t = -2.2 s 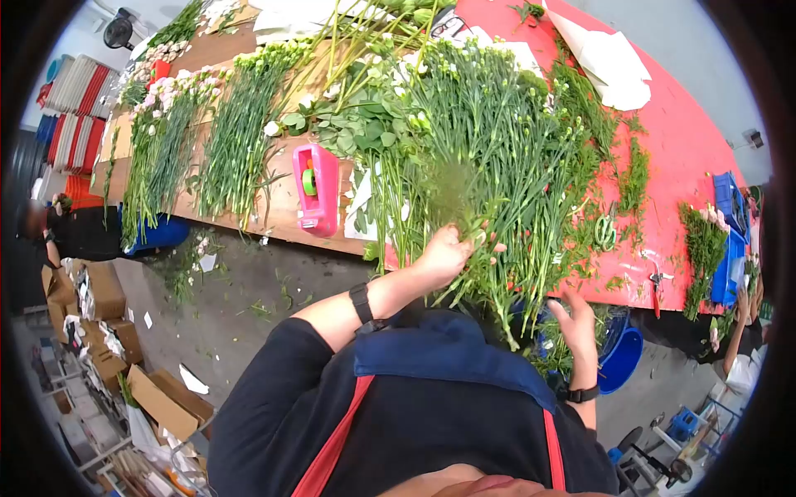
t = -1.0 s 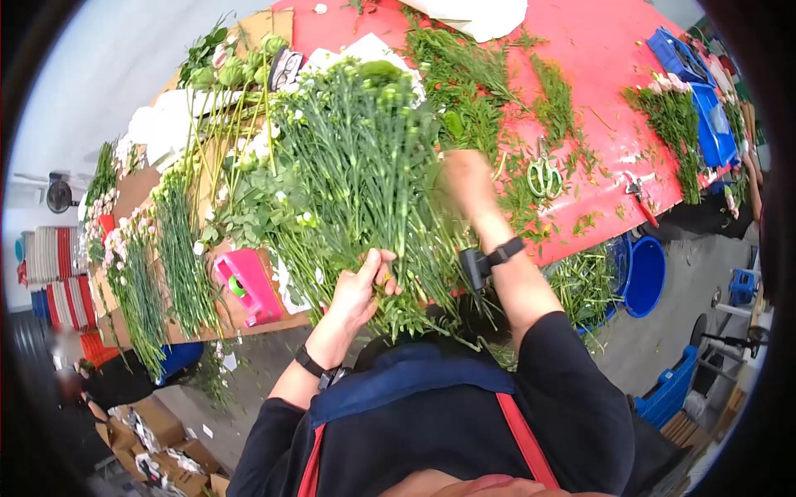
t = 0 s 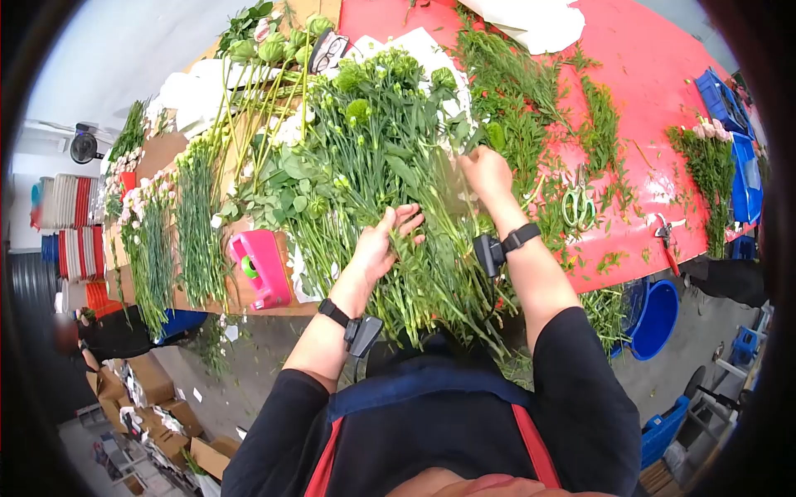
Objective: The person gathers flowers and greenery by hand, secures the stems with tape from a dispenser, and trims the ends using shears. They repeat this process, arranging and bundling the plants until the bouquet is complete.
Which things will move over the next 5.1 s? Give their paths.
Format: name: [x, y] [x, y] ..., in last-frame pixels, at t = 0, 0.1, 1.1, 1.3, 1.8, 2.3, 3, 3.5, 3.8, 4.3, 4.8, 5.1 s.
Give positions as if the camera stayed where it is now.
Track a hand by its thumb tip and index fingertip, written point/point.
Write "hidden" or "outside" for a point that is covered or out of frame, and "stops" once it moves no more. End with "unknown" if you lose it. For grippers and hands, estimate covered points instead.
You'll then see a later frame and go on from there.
mixed flower bouquet: [405, 242] [404, 245] [304, 305] [246, 314] [206, 332] [201, 333] [185, 333] [171, 340] [143, 344] [145, 326] [149, 306] [147, 295]
leafy pale pink rose: hidden hidden hidden hidden hidden hidden hidden hidden hidden [220, 221] [168, 250] [151, 209]
left hand: [390, 207]/[411, 208] [391, 208]/[410, 208] [314, 296]/[324, 290] [240, 299]/[247, 289] [196, 319]/[204, 309] [195, 331]/[208, 330] [207, 339]/[215, 339] [186, 346]/[196, 352] [150, 353]/[163, 358] [143, 318]/[151, 322] [151, 299]/[160, 302] [147, 286]/[157, 284]
right hand: [463, 160]/[468, 162] [461, 168]/[466, 170] [307, 314]/[299, 304] [323, 356]/[321, 349] [275, 361]/[280, 353] [269, 376]/[269, 364] [304, 253]/[317, 243] [308, 246]/[317, 235] [298, 247]/[312, 241] [235, 261]/[244, 260] [115, 337]/[118, 328] [114, 271]/[125, 259]

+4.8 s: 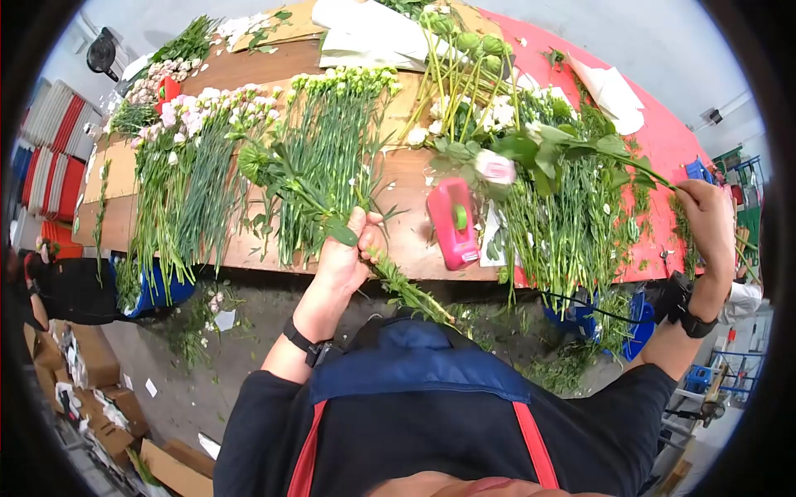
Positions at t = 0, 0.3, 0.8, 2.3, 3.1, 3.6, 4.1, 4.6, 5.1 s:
mixed flower bouquet: [330, 221] [342, 201] [310, 209] [214, 223] [254, 220] [205, 237] [195, 235] [198, 231] [235, 214]
leafy pale pink rose: [560, 152] [498, 98] [302, 158] hidden hidden hidden hidden hidden hidden
left hand: [354, 209]/[375, 219] [368, 183]/[388, 188] [334, 195]/[342, 196] [274, 242]/[277, 235] [273, 264]/[280, 256] [241, 274]/[246, 263] [244, 269]/[251, 263] [246, 265]/[250, 261] [254, 268]/[254, 257]
right hand: [683, 192]/[684, 188] [657, 152]/[650, 149] [407, 253]/[400, 251] [150, 197]/[144, 167] [172, 187]/[172, 162] [186, 180]/[185, 176] [168, 199]/[160, 190] [163, 179]/[163, 171] [173, 155]/[172, 145]

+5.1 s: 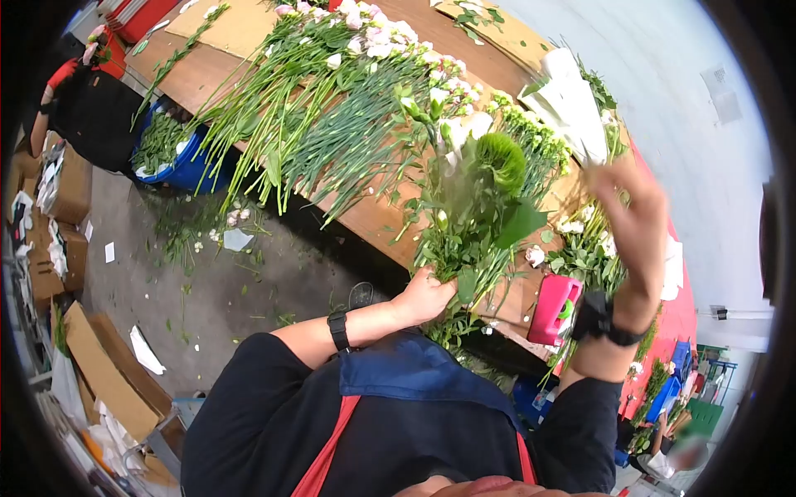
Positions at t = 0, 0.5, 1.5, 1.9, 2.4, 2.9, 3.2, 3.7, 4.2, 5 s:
mixed flower bouquet: [466, 217] [496, 222] [496, 223] [507, 231] [486, 228] [495, 229] [447, 224] [452, 236] [483, 210] [540, 208]
left hand: [458, 285]/[465, 275] [463, 304]/[476, 290] [481, 285]/[489, 287] [496, 296]/[499, 295] [489, 308]/[493, 301] [498, 290]/[497, 294] [480, 285]/[487, 286] [482, 294]/[481, 299] [502, 233]/[488, 262] [559, 224]/[559, 231]
right hand: [592, 187]/[592, 173] [547, 190]/[557, 185] [645, 183]/[651, 181] [529, 223]/[545, 210] [510, 231]/[519, 198] [520, 217]/[539, 203] [483, 314]/[490, 288] [464, 330]/[461, 318] [524, 221]/[524, 222] [546, 294]/[546, 287]

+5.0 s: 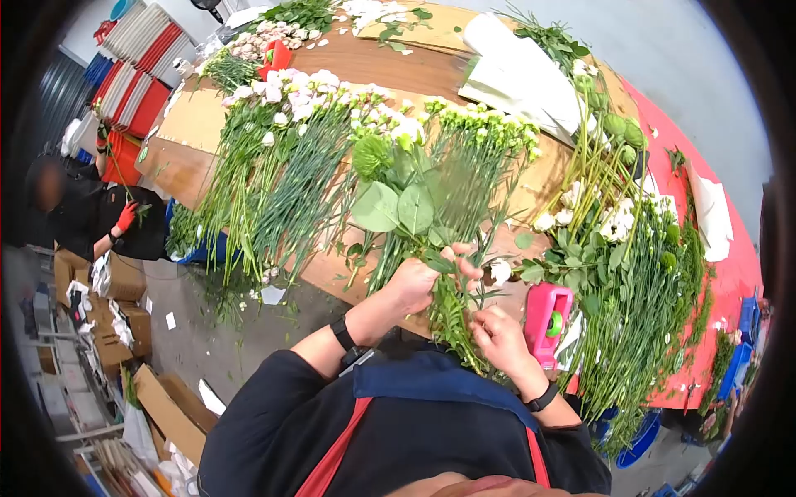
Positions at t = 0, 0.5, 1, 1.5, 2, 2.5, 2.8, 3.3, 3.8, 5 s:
mixed flower bouquet: [423, 236] [405, 220] [391, 221] [403, 215] [326, 228] [218, 244] [201, 246] [200, 239] [198, 236] [157, 287]
lotus pod stem: hidden hidden [627, 137] [647, 143] [370, 198] [216, 241] [199, 248] [198, 240] [196, 233] [158, 288]
pink carnation stem: hidden hidden hidden hidden hidden hidden [361, 169] [298, 177] [209, 236] hidden
left hand: [452, 249]/[468, 253] [430, 223]/[444, 240] [404, 225]/[419, 242] [410, 224]/[435, 235] [341, 237]/[359, 251] [231, 252]/[235, 260] [212, 253]/[215, 261] [208, 241]/[213, 248] [206, 234]/[215, 235] [158, 280]/[164, 282]
right hand: [474, 327]/[475, 319] [593, 141]/[595, 149] [608, 141]/[608, 147] [648, 193]/[649, 196] [425, 324]/[426, 317] [305, 236]/[313, 237] [346, 192]/[358, 193] [293, 209]/[299, 205] [245, 248]/[244, 244] [222, 185]/[225, 187]

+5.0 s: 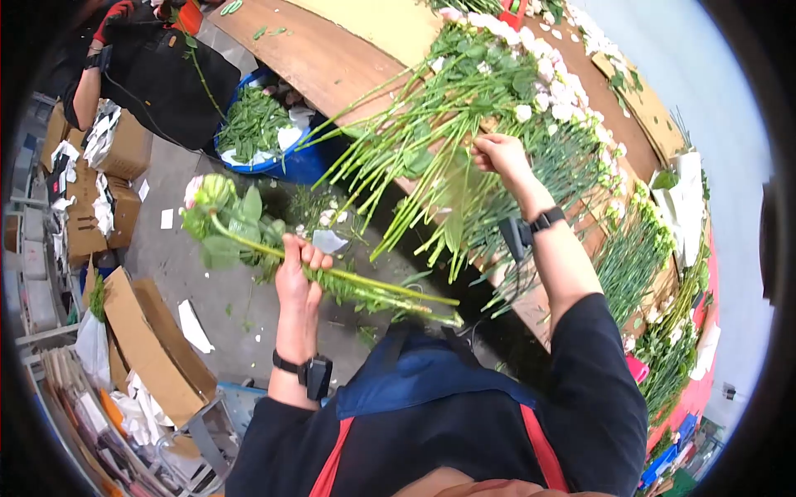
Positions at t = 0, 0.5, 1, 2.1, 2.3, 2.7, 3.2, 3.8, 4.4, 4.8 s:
mixed flower bouquet: [276, 251] [250, 282] [257, 265] [575, 381] [596, 422] [604, 460] [628, 443] [604, 423] [619, 441] [622, 455]
lotus pod stem: [280, 252] [256, 288] [263, 271] hidden hidden hidden hidden hidden hidden hidden
left hand: [282, 236]/[299, 245] [258, 273]/[274, 282] [266, 255]/[283, 266] [580, 394]/[568, 404] [588, 436]/[578, 437] [585, 482]/[574, 482] [582, 480]/[587, 461] [599, 433]/[601, 428] [610, 444]/[608, 438] [610, 452]/[610, 443]
right hand: [477, 141]/[473, 143] [437, 84]/[438, 91] [504, 100]/[497, 102] [538, 442]/[545, 440] [546, 460]/[574, 451] [553, 487]/[578, 486] [587, 471]/[593, 465] [626, 433]/[626, 425] [611, 437]/[611, 433] [619, 430]/[624, 424]

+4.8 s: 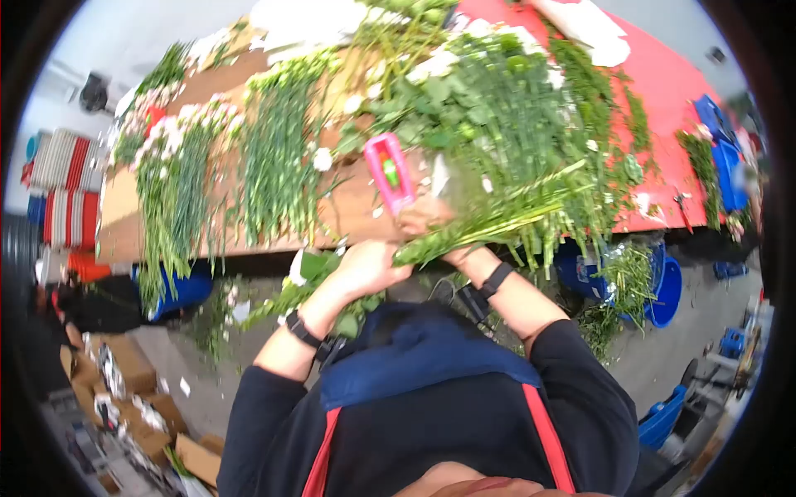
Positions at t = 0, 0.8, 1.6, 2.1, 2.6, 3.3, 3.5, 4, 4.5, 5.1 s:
mixed flower bouquet: [392, 258] [401, 242] [352, 249] [301, 239] [427, 205] [662, 173] [655, 168] stops
feathery greenery sprig: [582, 81] [582, 81] [582, 81] [582, 81] [582, 81] [582, 81] [582, 81] [596, 96] [534, 169] [497, 205]
left hand: [407, 269]/[396, 258] [413, 254]/[411, 256] [351, 282]/[346, 264] [291, 270]/[278, 259] [483, 237]/[497, 212] [515, 184]/[506, 176] [526, 171]/[520, 171] [594, 155]/[577, 142] [589, 138]/[591, 148] [541, 170]/[544, 174]
right hand: [414, 227]/[404, 214] [435, 267]/[417, 263] [358, 284]/[353, 282] [452, 264]/[453, 259] [522, 275]/[524, 252] [671, 182]/[678, 180] [647, 132]/[645, 126] [636, 144]/[632, 142] [620, 231]/[613, 228] [604, 151]/[602, 147]

